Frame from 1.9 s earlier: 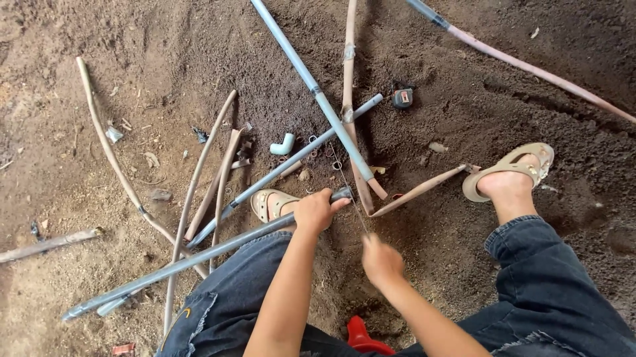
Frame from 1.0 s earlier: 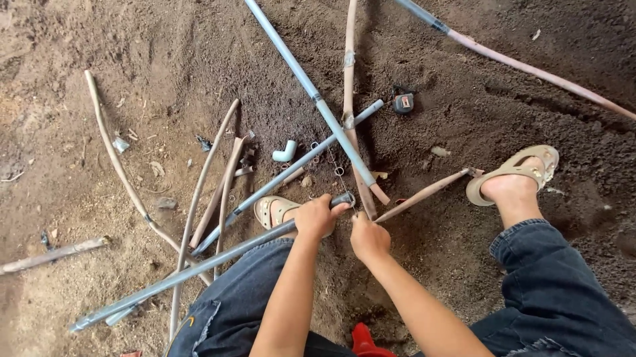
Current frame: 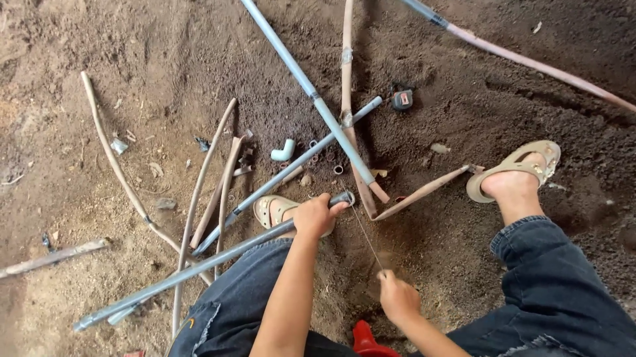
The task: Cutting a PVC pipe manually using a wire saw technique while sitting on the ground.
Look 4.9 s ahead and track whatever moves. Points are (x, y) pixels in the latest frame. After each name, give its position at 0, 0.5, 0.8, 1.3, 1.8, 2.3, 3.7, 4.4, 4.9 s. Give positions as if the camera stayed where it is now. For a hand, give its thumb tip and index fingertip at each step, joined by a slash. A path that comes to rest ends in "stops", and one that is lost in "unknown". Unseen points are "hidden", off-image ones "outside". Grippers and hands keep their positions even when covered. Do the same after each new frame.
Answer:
thin hacksaw blade: (364, 230) (342, 189) (356, 216) (360, 226) (342, 179) (345, 185) (385, 258) (365, 195) (376, 197)
left hand: (347, 206)/(328, 208) (345, 207)/(326, 209) (346, 207)/(325, 211) (347, 207)/(328, 207) (349, 208)/(330, 207) (349, 208)/(329, 209) (349, 206)/(328, 211) (351, 209)/(330, 209) (348, 189)/(331, 204)
right hand: (379, 271)/(381, 272) (361, 232)/(362, 234) (373, 259)/(374, 258) (377, 269)/(379, 268) (356, 225)/(361, 228) (360, 234)/(365, 236) (408, 309)/(406, 307) (377, 241)/(373, 244) (385, 247)/(381, 251)

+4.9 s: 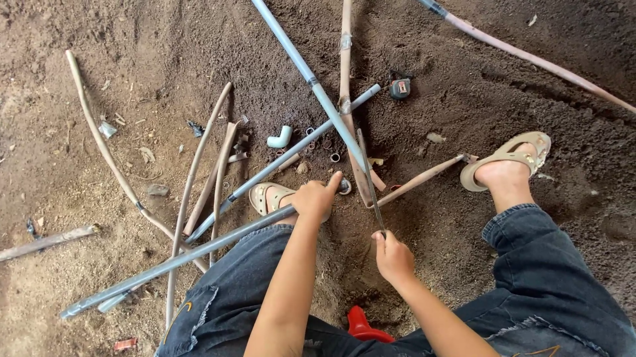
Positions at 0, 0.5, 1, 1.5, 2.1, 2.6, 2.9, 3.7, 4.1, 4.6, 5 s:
long gray PVC pipe with elbow fitting: (206, 249) (209, 246) (209, 243) (210, 243) (207, 245) (197, 235) (179, 239) (206, 244) (203, 248) stops
thin hacksaw blade: (371, 183) (362, 185) (347, 181) (338, 157) (354, 198) (346, 183) (349, 185) (352, 201) (338, 165) (336, 163) (340, 170)
left hand: (344, 175)/(327, 190) (345, 195)/(331, 193) (342, 189)/(330, 193) (342, 190)/(330, 192) (343, 186)/(327, 194) (343, 192)/(329, 195) (345, 194)/(331, 196) (343, 188)/(328, 194) stops
right hand: (379, 232)/(374, 236) (372, 231)/(367, 235) (365, 231)/(365, 232) (353, 205)/(355, 209) (374, 246)/(374, 244) (363, 230)/(366, 234) (365, 236)/(367, 239) (371, 248)/(371, 246) (353, 214)/(356, 218) (353, 212)/(356, 214) (356, 221)/(360, 217)

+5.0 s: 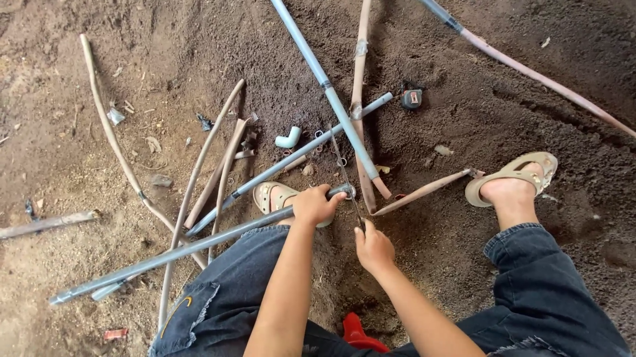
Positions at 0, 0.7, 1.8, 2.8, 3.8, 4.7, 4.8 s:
thin hacksaw blade: (345, 176) (361, 172) (357, 182) (353, 189) (351, 178) (347, 169) (351, 180)
left hand: (343, 194)/(330, 197) (342, 195)/(329, 196) (346, 188)/(341, 185) stops
right hand: (358, 227)/(361, 223) (372, 223)/(366, 221) (371, 237)/(368, 237) (371, 245)/(374, 239) (367, 227)/(367, 234) (361, 220)/(364, 226) (367, 231)/(367, 236)

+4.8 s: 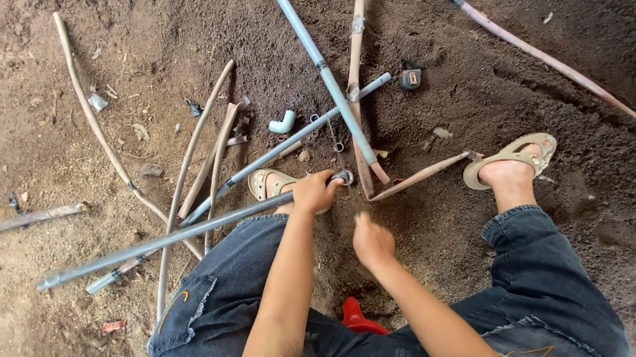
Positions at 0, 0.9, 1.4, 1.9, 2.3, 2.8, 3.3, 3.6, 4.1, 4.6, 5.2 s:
long gray PVC pipe with elbow fitting: (195, 230) (183, 216) (195, 226) (193, 236) (197, 235) (194, 233) (181, 224) (189, 232) (192, 237) stops
thin hacksaw blade: (343, 169) (343, 161) (337, 146) (350, 199) (331, 145) (338, 168) (336, 158) (334, 154) (346, 187) (349, 196) (341, 173)
right hand: (360, 220)/(360, 225) (356, 213)/(356, 217) (348, 197)/(353, 202) (367, 247)/(370, 251) (348, 198)/(351, 204) (358, 220)/(359, 224) (348, 208)/(352, 215) (347, 206)/(352, 211) (363, 239)/(367, 241) (367, 244)/(368, 245) (361, 224)/(361, 224)

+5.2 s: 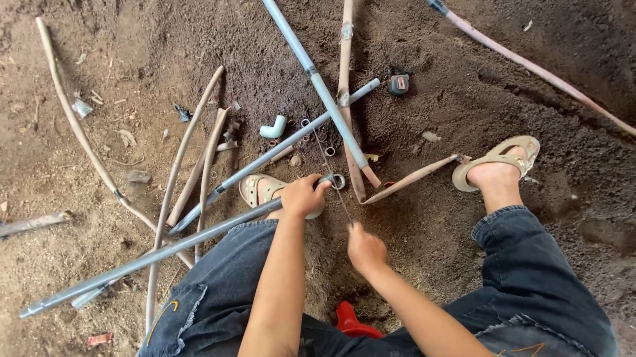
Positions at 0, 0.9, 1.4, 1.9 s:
thin hacksaw blade: (332, 178) (343, 206) (323, 159) (328, 177)
right hand: (352, 228)/(352, 228) (359, 253)/(361, 255) (341, 209)/(344, 212) (346, 227)/(348, 230)

